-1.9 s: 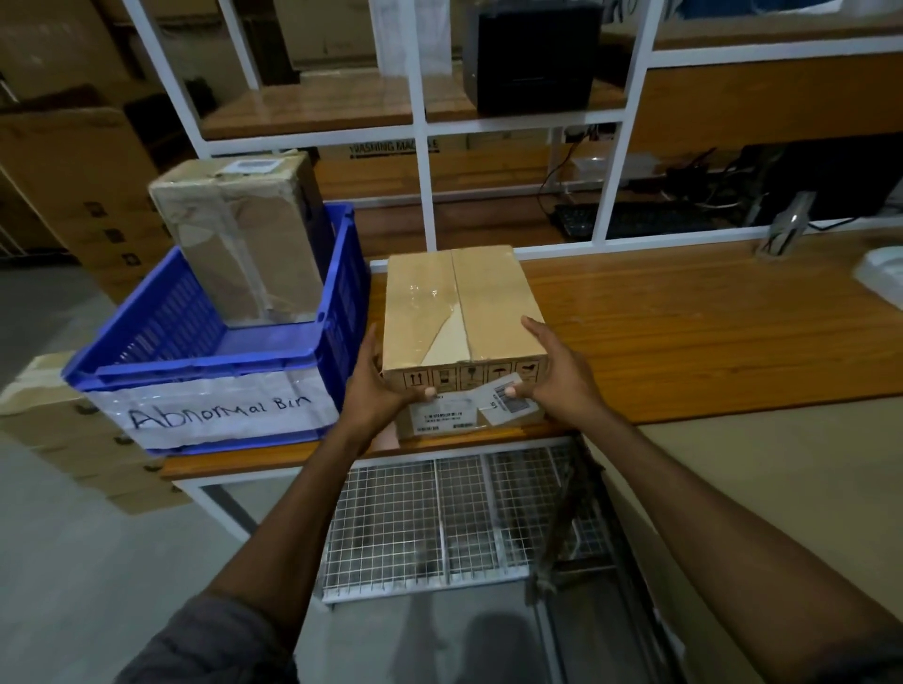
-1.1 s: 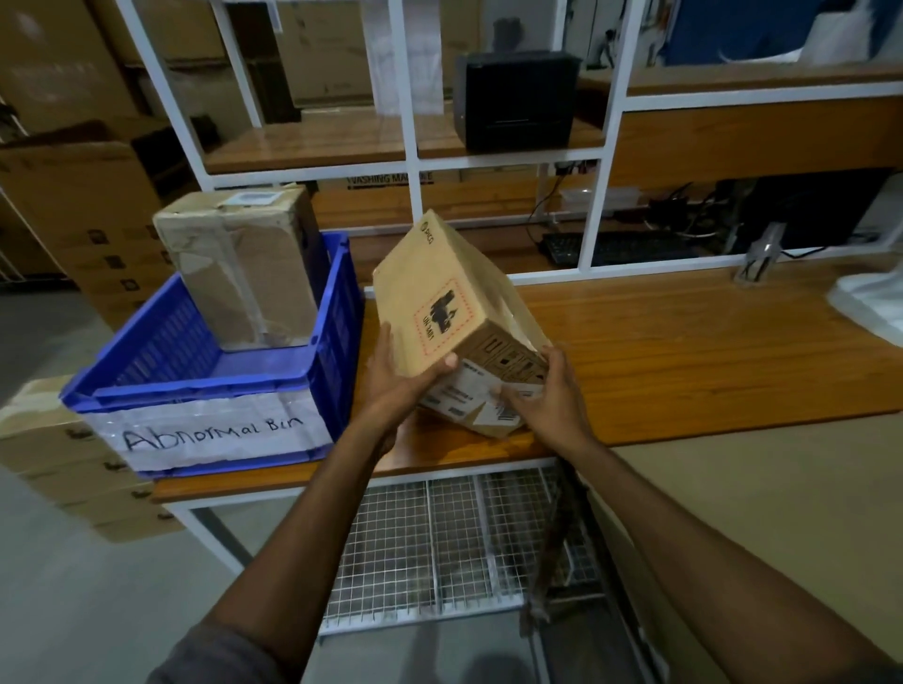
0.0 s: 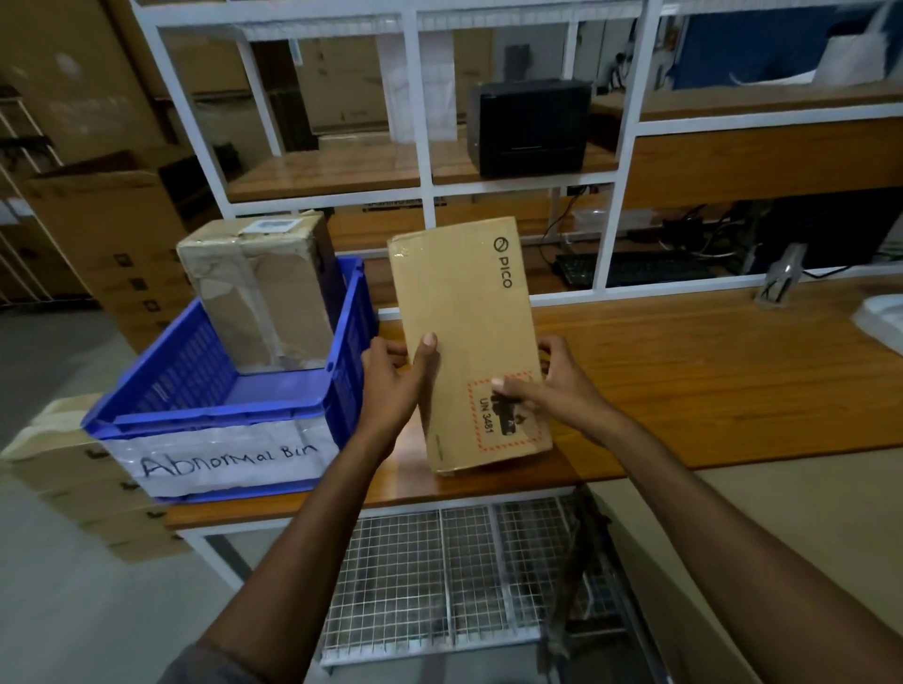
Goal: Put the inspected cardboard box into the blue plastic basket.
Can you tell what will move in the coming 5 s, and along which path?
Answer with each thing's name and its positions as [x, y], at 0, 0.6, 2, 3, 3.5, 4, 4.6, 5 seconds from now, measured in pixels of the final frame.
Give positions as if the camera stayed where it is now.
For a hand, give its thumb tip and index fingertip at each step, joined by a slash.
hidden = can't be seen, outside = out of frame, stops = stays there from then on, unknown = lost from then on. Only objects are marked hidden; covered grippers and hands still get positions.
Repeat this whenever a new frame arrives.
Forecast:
PICO cardboard box with a punctured side: [470, 346] [486, 369] [483, 293] [484, 315] [476, 286] [470, 282] [479, 280] [501, 256]
left hand: [442, 344]/[412, 346] [447, 271]/[415, 255] [445, 304]/[422, 289] [438, 300]/[415, 281] [425, 327]/[403, 292] [439, 332]/[410, 268] [437, 291]/[405, 244] [430, 293]/[420, 255]
right hand: [500, 372]/[533, 335] [514, 261]/[521, 259] [510, 298]/[522, 283] [507, 294]/[536, 253] [512, 337]/[548, 271] [504, 295]/[540, 273] [503, 274]/[556, 233] [521, 273]/[575, 227]

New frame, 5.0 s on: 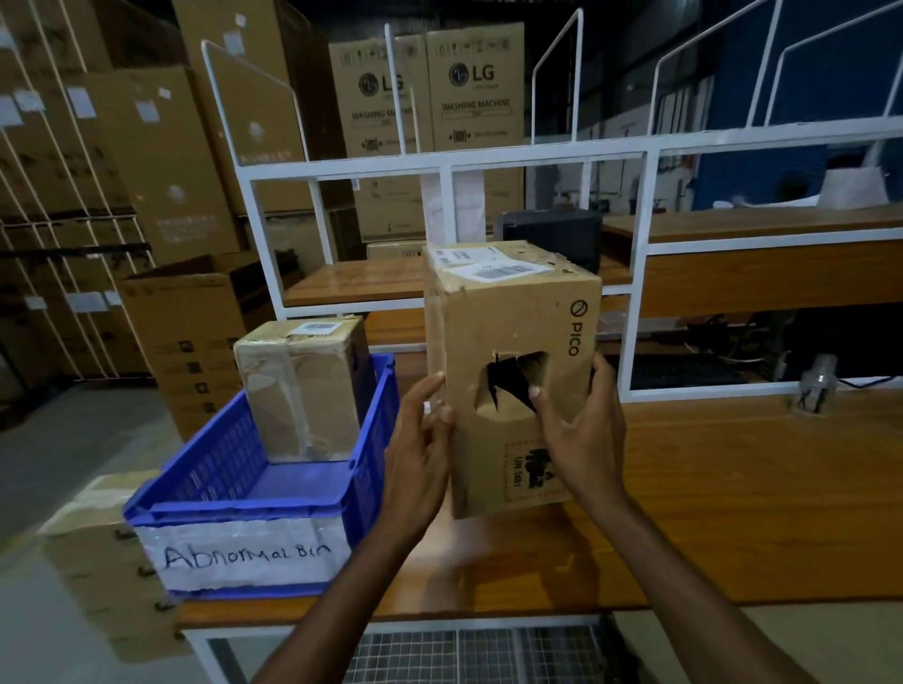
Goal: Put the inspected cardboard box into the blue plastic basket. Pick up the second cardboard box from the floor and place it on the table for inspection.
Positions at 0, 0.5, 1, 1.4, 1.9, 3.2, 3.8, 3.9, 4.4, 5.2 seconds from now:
PICO cardboard box with a punctured side: [511, 374] [498, 374] [345, 352] [209, 346] [252, 381] [270, 421] [266, 425] [266, 426] [248, 408] [248, 408]
left hand: [445, 406]/[438, 371] [450, 385]/[399, 332] [287, 378]/[241, 337] [191, 387]/[111, 342] [217, 403]/[169, 357] [222, 456]/[214, 420] [222, 453]/[211, 418] [217, 453]/[209, 415] [189, 432]/[179, 395] outside
right hand: [531, 388]/[581, 348] [546, 355]/[591, 312] [422, 307]/[451, 260] [280, 307]/[294, 296] [282, 407]/[318, 338] [320, 459]/[334, 427] [309, 462]/[328, 426] [307, 463]/[331, 421] [310, 438]/[343, 382] outside

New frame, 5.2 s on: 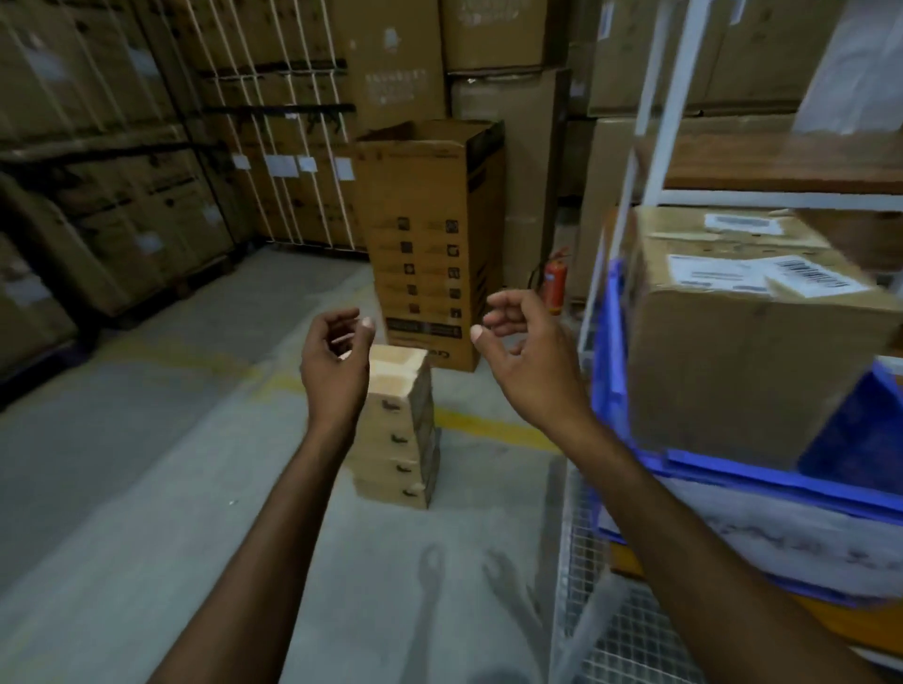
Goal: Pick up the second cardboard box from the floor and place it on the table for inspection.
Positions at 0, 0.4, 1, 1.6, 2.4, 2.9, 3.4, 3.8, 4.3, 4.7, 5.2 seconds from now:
stained cardboard box: [389, 378] [389, 378] [389, 378] [368, 376] [330, 298] [355, 363] [471, 550] outside outside outside outside
left hand: [358, 321]/[352, 314] [269, 346]/[270, 339] [329, 349]/[322, 353] [373, 382]/[350, 394] [278, 279]/[278, 297] [280, 286]/[265, 308] [357, 398]/[330, 399] [739, 564]/[604, 472] outside outside outside
right hand: [467, 328]/[481, 304] [346, 319]/[349, 305] [367, 324]/[366, 314] [388, 357]/[395, 343] [357, 249]/[385, 253] [393, 279]/[442, 262] [561, 402]/[620, 380] outside outside outside outside

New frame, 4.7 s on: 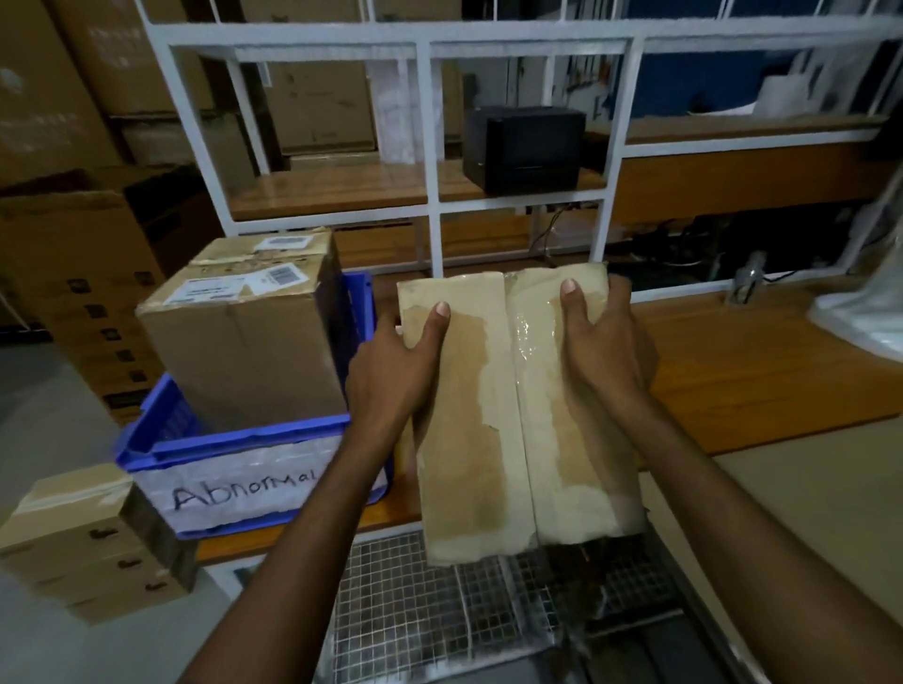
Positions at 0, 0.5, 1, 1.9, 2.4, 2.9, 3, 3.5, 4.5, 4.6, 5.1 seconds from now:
stained cardboard box: [519, 413] [506, 364] [516, 357] [510, 325] [507, 331] [508, 316] [512, 316] [514, 316] [520, 356] [517, 355] [507, 346]
left hand: [442, 303]/[415, 308] [456, 268]/[412, 284] [441, 265]/[419, 285] [477, 273]/[422, 275] [478, 323]/[417, 289] [479, 315]/[428, 287] [483, 314]/[429, 282] [483, 331]/[454, 289] [488, 310]/[428, 258] [485, 318]/[416, 267] [485, 352]/[425, 307]
right hand: [574, 281]/[602, 278] [549, 265]/[570, 258] [556, 253]/[577, 258] [529, 261]/[551, 262] [526, 313]/[570, 275] [544, 304]/[566, 261] [544, 305]/[565, 258] [548, 311]/[564, 271] [538, 302]/[579, 254] [534, 314]/[574, 260] [531, 351]/[562, 295]

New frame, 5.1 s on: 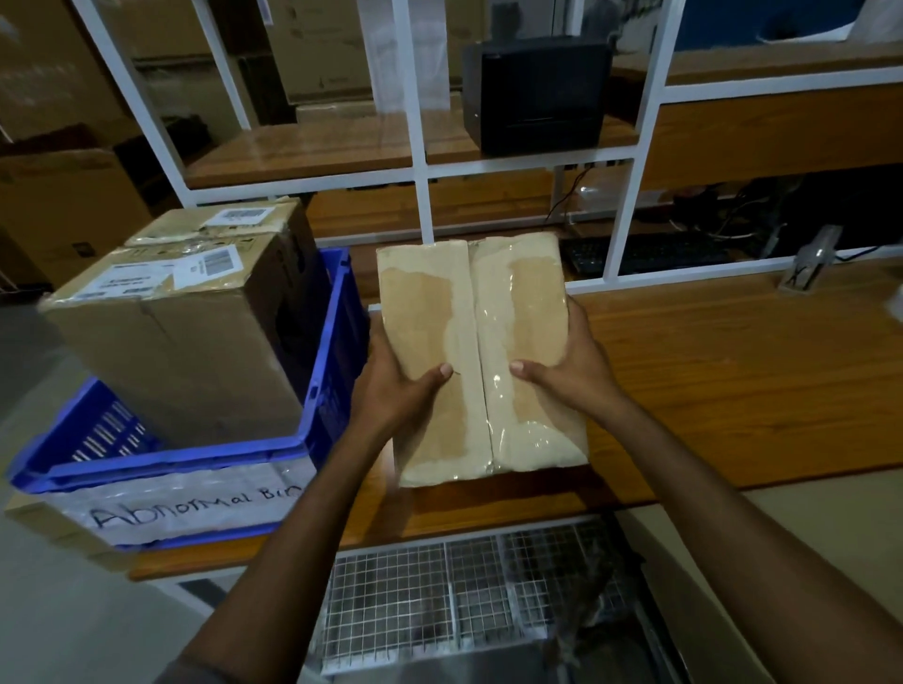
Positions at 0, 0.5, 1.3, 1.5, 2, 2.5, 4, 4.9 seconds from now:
stained cardboard box: [480, 360] [476, 347] [477, 338] [480, 325] [492, 362] [488, 328] [480, 377] [473, 373]
left hand: [450, 367]/[382, 308] [460, 402]/[389, 330] [466, 404]/[393, 333] [461, 387]/[406, 313] [444, 335]/[373, 304] [444, 343]/[373, 286] [442, 295]/[405, 271] [435, 317]/[360, 268]
right hand: [511, 366]/[557, 294] [506, 402]/[553, 316] [512, 382]/[563, 316] [523, 365]/[562, 298] [531, 311]/[588, 267] [528, 347]/[563, 256] [518, 318]/[549, 263] [506, 305]/[558, 262]

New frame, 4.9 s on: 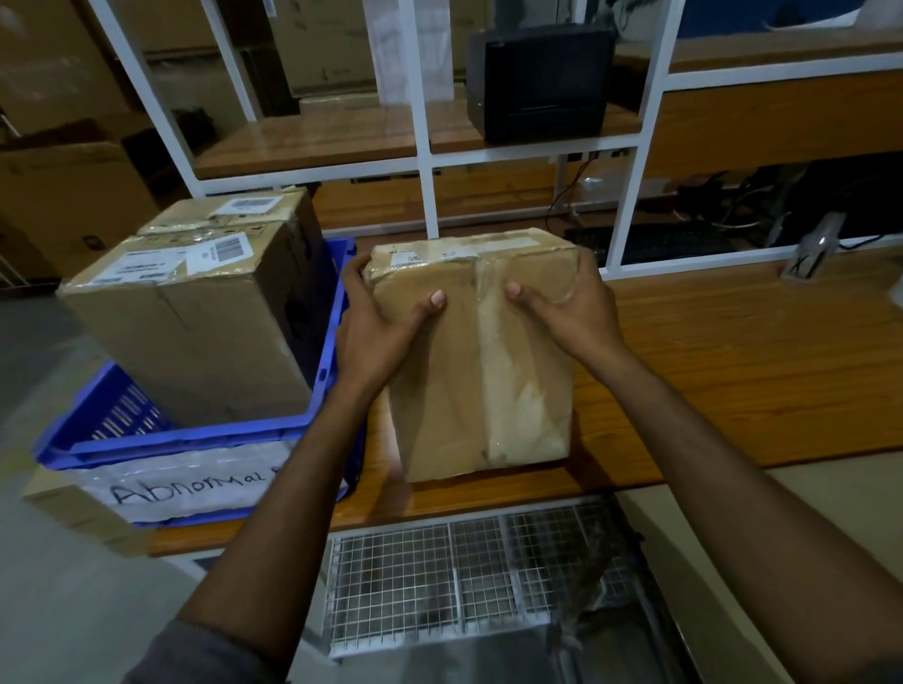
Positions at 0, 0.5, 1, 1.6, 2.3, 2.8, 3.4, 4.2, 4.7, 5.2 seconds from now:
stained cardboard box: [477, 353] [473, 346] [467, 326] [461, 303] [469, 323] [467, 281] [462, 289] [466, 337] [466, 322] [462, 310]
left hand: [440, 298]/[366, 251] [443, 341]/[379, 301] [444, 352]/[386, 331] [454, 377]/[390, 326] [448, 361]/[396, 318] [446, 355]/[402, 333] [427, 268]/[426, 256] [426, 208]/[399, 220] [445, 310]/[417, 272] [450, 334]/[416, 304]
right hand: [509, 286]/[560, 245] [505, 330]/[552, 281] [503, 351]/[541, 314] [504, 364]/[536, 331] [504, 357]/[531, 310] [519, 308]/[539, 256] [454, 374]/[449, 339] [505, 207]/[515, 195] [469, 273]/[510, 233] [474, 323]/[513, 272]

